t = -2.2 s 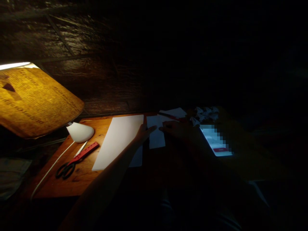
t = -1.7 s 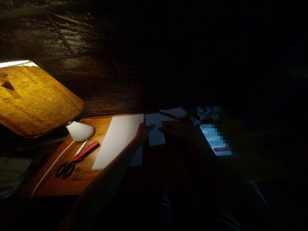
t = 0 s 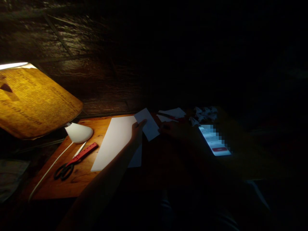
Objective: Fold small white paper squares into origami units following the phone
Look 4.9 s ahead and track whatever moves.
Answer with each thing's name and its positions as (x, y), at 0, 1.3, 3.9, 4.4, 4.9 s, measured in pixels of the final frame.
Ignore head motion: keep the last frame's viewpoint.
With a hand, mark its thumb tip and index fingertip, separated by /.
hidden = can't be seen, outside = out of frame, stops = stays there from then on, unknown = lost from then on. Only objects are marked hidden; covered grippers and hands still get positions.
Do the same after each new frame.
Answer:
small white paper piece: (147, 124) (150, 125) (158, 133) stops
left hand: (147, 119)/(146, 122) (150, 121)/(149, 123) (154, 124)/(153, 126) stops

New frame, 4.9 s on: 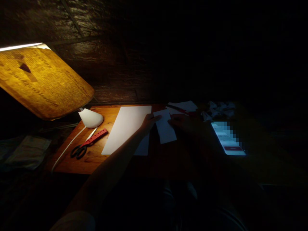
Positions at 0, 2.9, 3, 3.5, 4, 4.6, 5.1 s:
small white paper piece: (165, 126) (165, 124) (165, 125) (167, 126) (164, 121) (164, 133) (163, 135)
left hand: (162, 117)/(161, 118) (163, 115)/(161, 114) (163, 115)/(162, 115) (164, 117)/(163, 117) (158, 114)/(154, 117) (164, 124)/(164, 124) (164, 126)/(166, 126)
right hand: (168, 121)/(168, 123) (168, 119)/(169, 121) (166, 120)/(171, 124) (168, 120)/(174, 127) (173, 119)/(173, 121) (172, 125)/(172, 125) (169, 126)/(168, 126)

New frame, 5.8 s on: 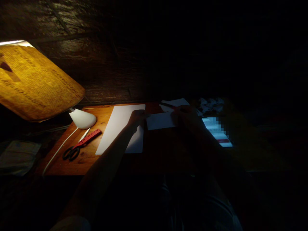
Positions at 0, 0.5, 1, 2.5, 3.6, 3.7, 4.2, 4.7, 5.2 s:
small white paper piece: (161, 121) (164, 109) (163, 116) (164, 120) (162, 121) stops
left hand: (151, 115)/(148, 117) (151, 111)/(149, 113) (157, 117)/(155, 117) (160, 121)/(159, 116) (160, 119)/(158, 121) (160, 119)/(158, 121) (159, 117)/(158, 121) (159, 116)/(155, 123) (160, 117)/(159, 122)
right hand: (174, 111)/(175, 114) (165, 115)/(170, 117) (165, 118)/(169, 121) (172, 114)/(167, 113) (164, 116)/(166, 117) (164, 116)/(166, 117) (163, 115)/(168, 118) (163, 116)/(168, 117) (163, 118)/(166, 118)

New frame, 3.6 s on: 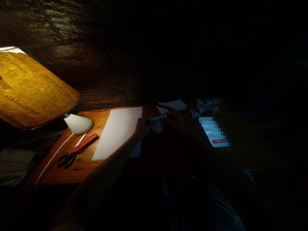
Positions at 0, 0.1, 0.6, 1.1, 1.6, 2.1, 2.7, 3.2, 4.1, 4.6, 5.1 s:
small white paper piece: (159, 123) (160, 123) (158, 124) (159, 124) (159, 125) (159, 126) (158, 125) (157, 124) (157, 122) (158, 118) (157, 117)
left hand: (157, 122)/(155, 123) (157, 122)/(156, 123) (156, 119)/(156, 123) (156, 119)/(152, 126) (157, 120)/(157, 124) (156, 120)/(153, 126) (154, 119)/(152, 124) (154, 119)/(152, 123) (152, 117)/(150, 122) (157, 120)/(154, 127) (155, 118)/(152, 125)

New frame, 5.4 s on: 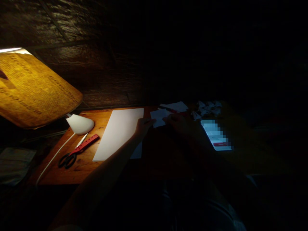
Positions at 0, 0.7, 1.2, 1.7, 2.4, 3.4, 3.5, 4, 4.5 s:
small white paper piece: (159, 119) (158, 120) (157, 130) (160, 132) (160, 134) (159, 134) (159, 134) (158, 130) (159, 127)
left hand: (157, 120)/(153, 126) (153, 117)/(153, 120) (157, 124)/(154, 124) (159, 126)/(157, 127) (158, 127)/(156, 128) (158, 126)/(157, 126) (158, 126)/(157, 127) (156, 123)/(154, 124) (154, 120)/(152, 122)
right hand: (162, 118)/(167, 123) (162, 120)/(167, 125) (161, 126)/(164, 128) (160, 126)/(162, 126) (161, 125)/(161, 128) (161, 124)/(161, 126) (160, 125)/(160, 127) (162, 120)/(163, 124) (164, 117)/(166, 123)

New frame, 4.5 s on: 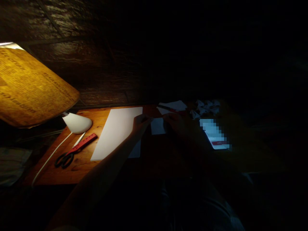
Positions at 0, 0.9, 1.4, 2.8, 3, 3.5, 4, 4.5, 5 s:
left hand: (153, 119)/(150, 121) (153, 120)/(151, 121) (156, 121)/(152, 123) (158, 124)/(156, 125) (157, 121)/(154, 123) (158, 121)/(155, 121) (157, 121)/(153, 122) (154, 119)/(150, 122) (153, 119)/(150, 122)

